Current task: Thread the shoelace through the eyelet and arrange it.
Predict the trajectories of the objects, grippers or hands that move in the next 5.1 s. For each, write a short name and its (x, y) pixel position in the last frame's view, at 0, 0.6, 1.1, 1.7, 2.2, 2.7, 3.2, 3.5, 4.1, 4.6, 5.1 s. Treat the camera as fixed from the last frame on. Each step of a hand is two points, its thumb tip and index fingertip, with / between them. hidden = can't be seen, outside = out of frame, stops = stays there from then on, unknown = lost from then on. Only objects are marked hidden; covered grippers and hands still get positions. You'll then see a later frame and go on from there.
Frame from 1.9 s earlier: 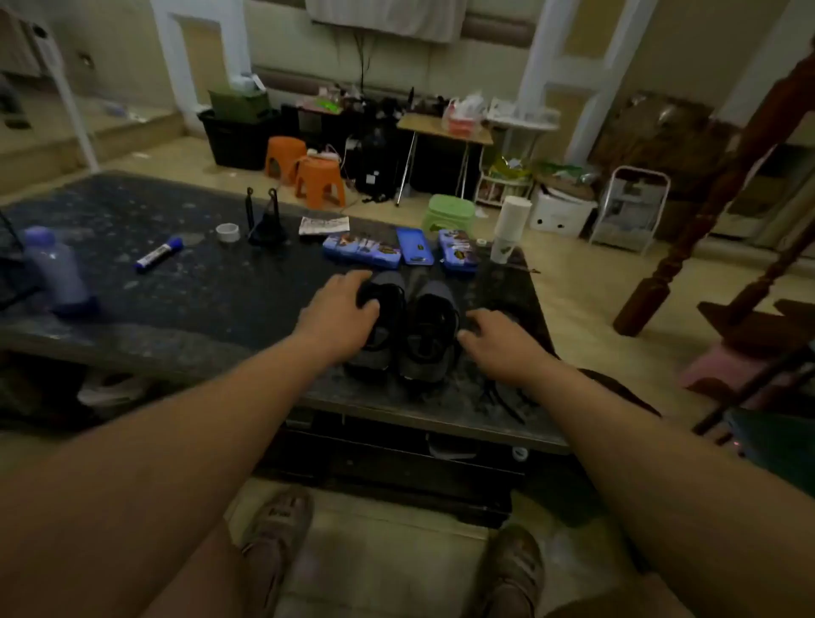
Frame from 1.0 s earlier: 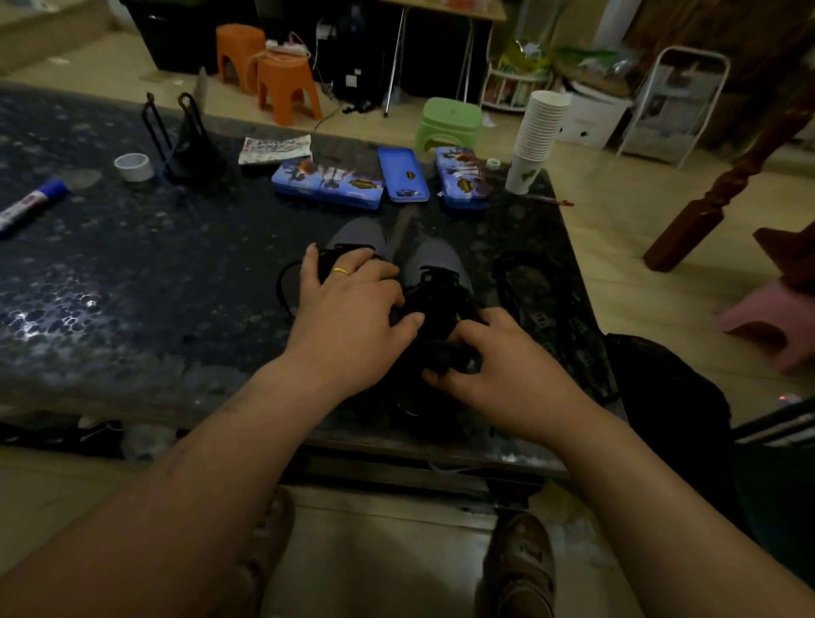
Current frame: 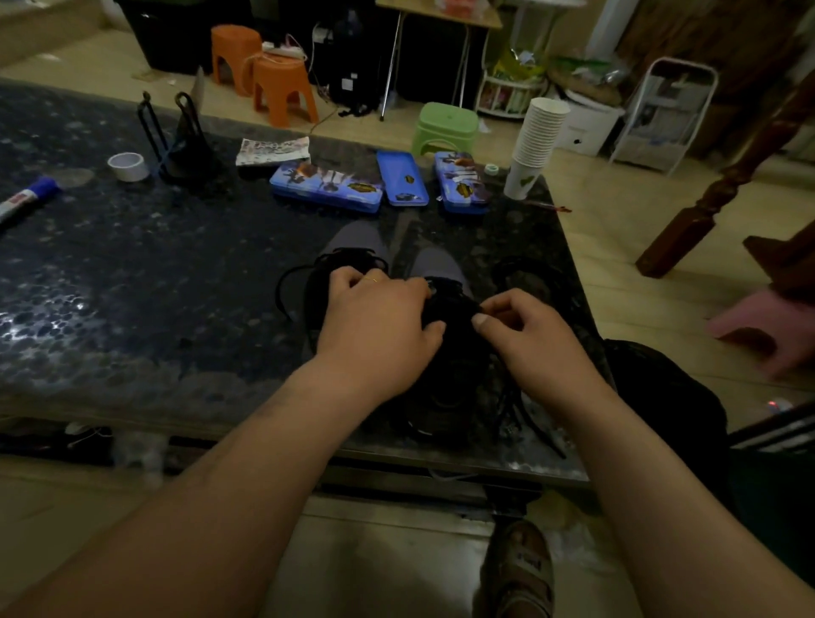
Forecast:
gray and black sneaker: (346, 287) (346, 287) (346, 287) (346, 287) (337, 298) (434, 307) (411, 347) (420, 356) stops
gray and black sneaker: (446, 342) (452, 347) (451, 350) (454, 348) (396, 357) (312, 288) (315, 287) (318, 298) stops
black shoelace: (341, 262) (341, 262) (341, 262) (341, 262) (341, 267) (381, 297) (415, 322) (428, 329) (427, 318) stops
left hand: (447, 309)/(428, 288) (425, 312)/(414, 311) (441, 338)/(426, 318) (421, 310)/(416, 292) (302, 295)/(311, 268) (293, 272)/(276, 241) (330, 321)/(313, 282) (418, 331)/(400, 323) (416, 287)/(401, 278) (417, 300)/(400, 300) (427, 307)/(414, 327)
right hand: (477, 310)/(478, 310) (495, 323)/(479, 305) (463, 330)/(480, 325) (481, 322)/(481, 300) (389, 315)/(350, 285) (335, 205)/(376, 207) (451, 325)/(469, 318) (447, 337)/(469, 327) (476, 287)/(469, 269) (455, 308)/(463, 295) (439, 276)/(438, 315)

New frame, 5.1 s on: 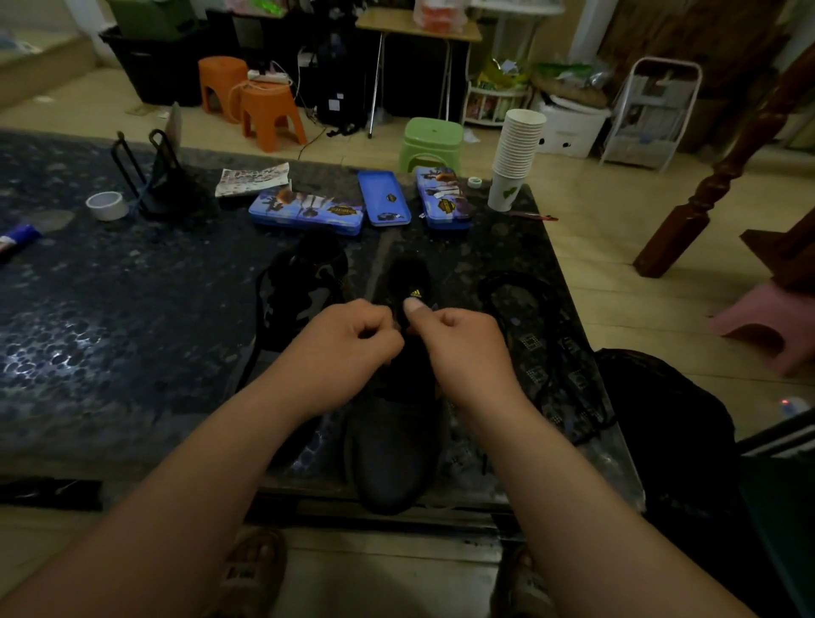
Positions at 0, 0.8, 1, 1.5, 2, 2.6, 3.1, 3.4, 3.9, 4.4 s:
gray and black sneaker: (399, 389) (394, 398) (396, 399) (402, 396) (408, 389) (412, 393) stops
black shoelace: (409, 347) (398, 355) (402, 362) (425, 342) (411, 349) (420, 350) stops
left hand: (399, 339)/(384, 362) (389, 348)/(395, 363) (398, 330)/(404, 342) (420, 332)/(404, 343) (311, 337)/(293, 331) (413, 370)/(380, 349) (412, 369)/(382, 366) stops
right hand: (411, 304)/(412, 345) (400, 324)/(396, 350) (400, 336)/(396, 355) (427, 295)/(446, 317) (453, 310)/(447, 330) (444, 343)/(447, 356) (444, 328)/(450, 345) (411, 320)/(412, 323) (427, 326)/(446, 359) (464, 360)/(475, 391)

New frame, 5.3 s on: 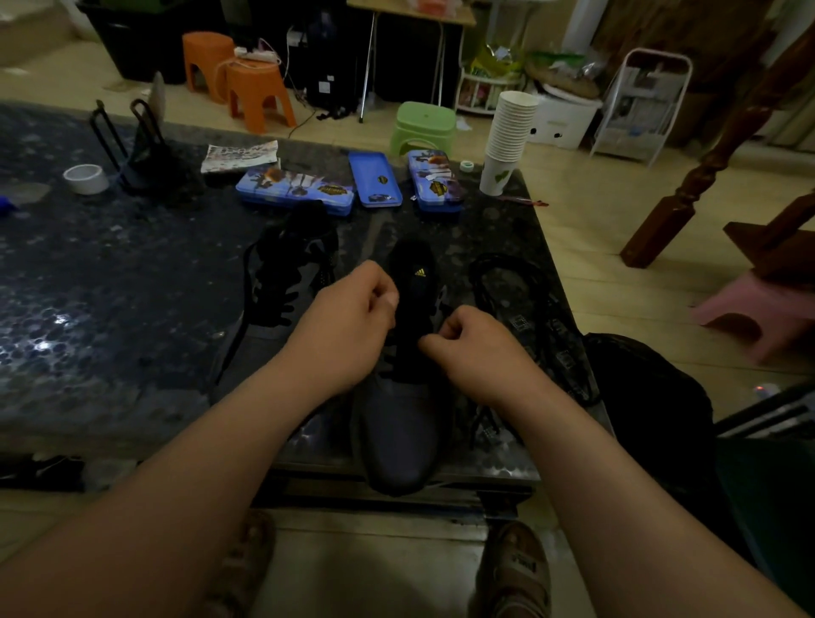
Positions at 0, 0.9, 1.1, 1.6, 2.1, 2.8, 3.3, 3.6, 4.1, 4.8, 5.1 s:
gray and black sneaker: (406, 370) (400, 374) (400, 374) (403, 371) (404, 370) (407, 374) (405, 374) (403, 375) (407, 369) (416, 281) (416, 372)
black shoelace: (409, 331) (402, 337) (400, 350) (411, 336) (414, 327) (419, 331) (420, 323) (414, 325) (419, 315) (489, 380) (439, 333)
left hand: (392, 295)/(394, 306) (399, 332)/(390, 351) (388, 376)/(374, 398) (388, 347)/(369, 357) (409, 339)/(371, 357) (412, 342)/(367, 357) (410, 321)/(364, 325) (410, 309)/(374, 308) (392, 304)/(366, 298) (486, 371)/(486, 366) (390, 339)/(385, 325)
right hand: (420, 338)/(438, 342) (397, 355)/(386, 369) (406, 308)/(397, 328) (433, 311)/(433, 334) (429, 312)/(428, 331) (433, 319)/(438, 334) (438, 293)/(421, 282) (415, 296)/(401, 290) (455, 266)/(447, 289) (440, 283)/(426, 317) (480, 287)/(492, 322)

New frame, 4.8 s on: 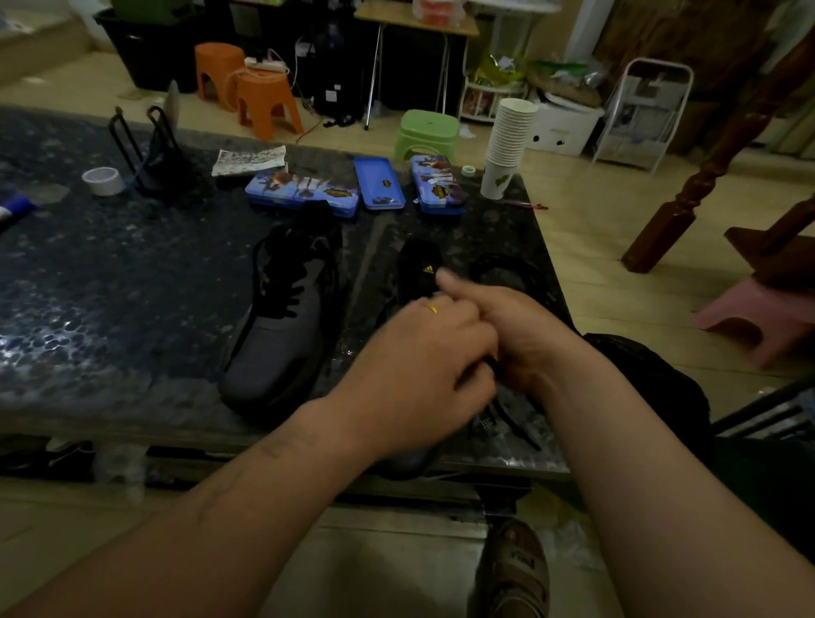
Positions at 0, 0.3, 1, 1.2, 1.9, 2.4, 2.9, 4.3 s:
gray and black sneaker: (416, 274) (416, 361) (415, 370) (413, 369) (413, 371) (439, 369) (431, 361) (417, 370)
black shoelace: (484, 367) (436, 319) (435, 325) (435, 328) (443, 323) (440, 351) (435, 390) (422, 330)
left hand: (481, 356)/(482, 352) (391, 329)/(386, 315) (427, 314)/(426, 283) (430, 314)/(434, 289) (444, 347)/(400, 342) (442, 380)/(435, 395) (451, 350)/(432, 379) (407, 311)/(387, 308)
right hand: (439, 276)/(425, 308) (475, 277)/(485, 308) (436, 273)/(452, 305) (451, 282)/(453, 308) (460, 291)/(457, 309) (451, 292)/(459, 345) (412, 452)/(427, 469) (432, 307)/(425, 315)

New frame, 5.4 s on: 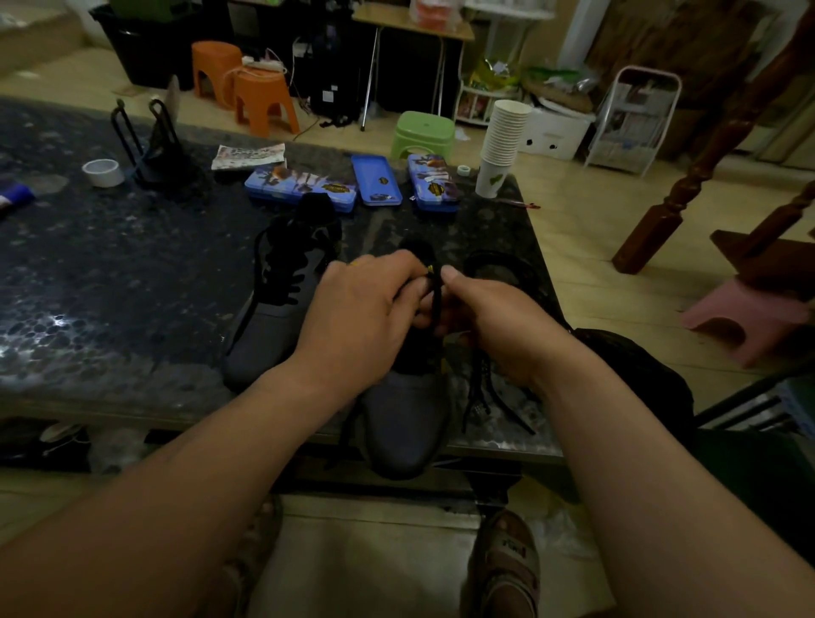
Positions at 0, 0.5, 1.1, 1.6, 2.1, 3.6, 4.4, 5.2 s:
black shoelace: (433, 303) (428, 311) (452, 333) (418, 342) (421, 334) stops
left hand: (419, 285)/(420, 285) (406, 334)/(380, 318) (403, 304)/(378, 314) (395, 331)/(392, 331) (402, 291)/(380, 314) (407, 336)/(424, 324) (405, 319)/(380, 308) (414, 319)/(390, 330)
right hand: (438, 276)/(419, 310) (446, 279)/(448, 286) (489, 249)/(488, 264) (446, 333)/(451, 362) (442, 290)/(455, 316) (433, 334)/(434, 313) (423, 305)/(428, 307) (431, 326)/(438, 320)

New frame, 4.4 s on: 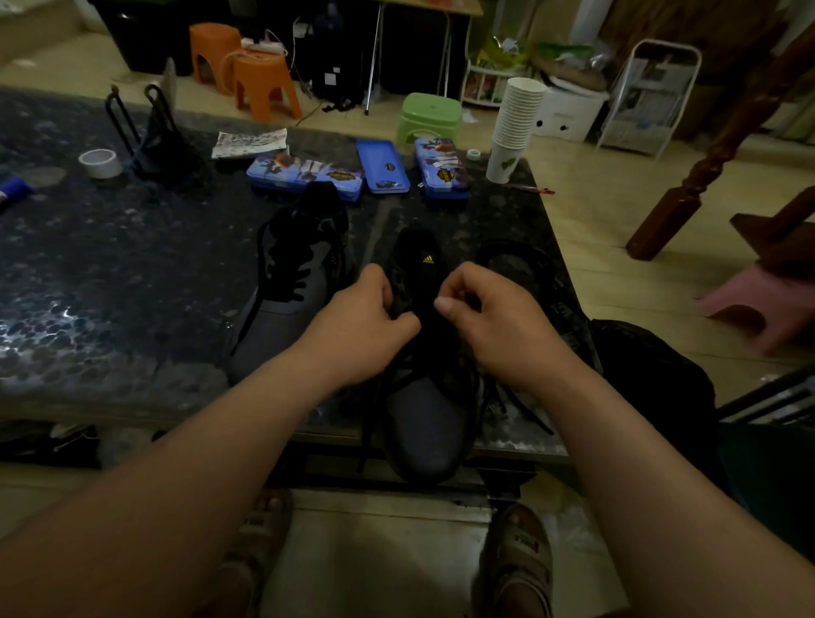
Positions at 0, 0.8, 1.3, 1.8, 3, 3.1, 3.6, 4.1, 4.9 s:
black shoelace: (430, 326) (434, 332) (436, 339) (431, 317) (437, 321) (452, 312) (457, 313) (453, 318) (427, 334)
left hand: (416, 316)/(390, 305) (426, 316)/(401, 328) (420, 327)/(405, 341) (357, 280)/(347, 277) (414, 285)/(412, 291) (412, 287)/(410, 292) (412, 287)/(415, 280) (409, 286)/(412, 281) (419, 326)/(407, 311)
right hand: (436, 302)/(441, 304) (444, 323)/(452, 317) (447, 389)/(458, 387) (453, 320)/(460, 321) (455, 304)/(467, 323) (499, 255)/(502, 269) (533, 256)/(541, 272) (525, 260)/(523, 270) (436, 300)/(466, 328)

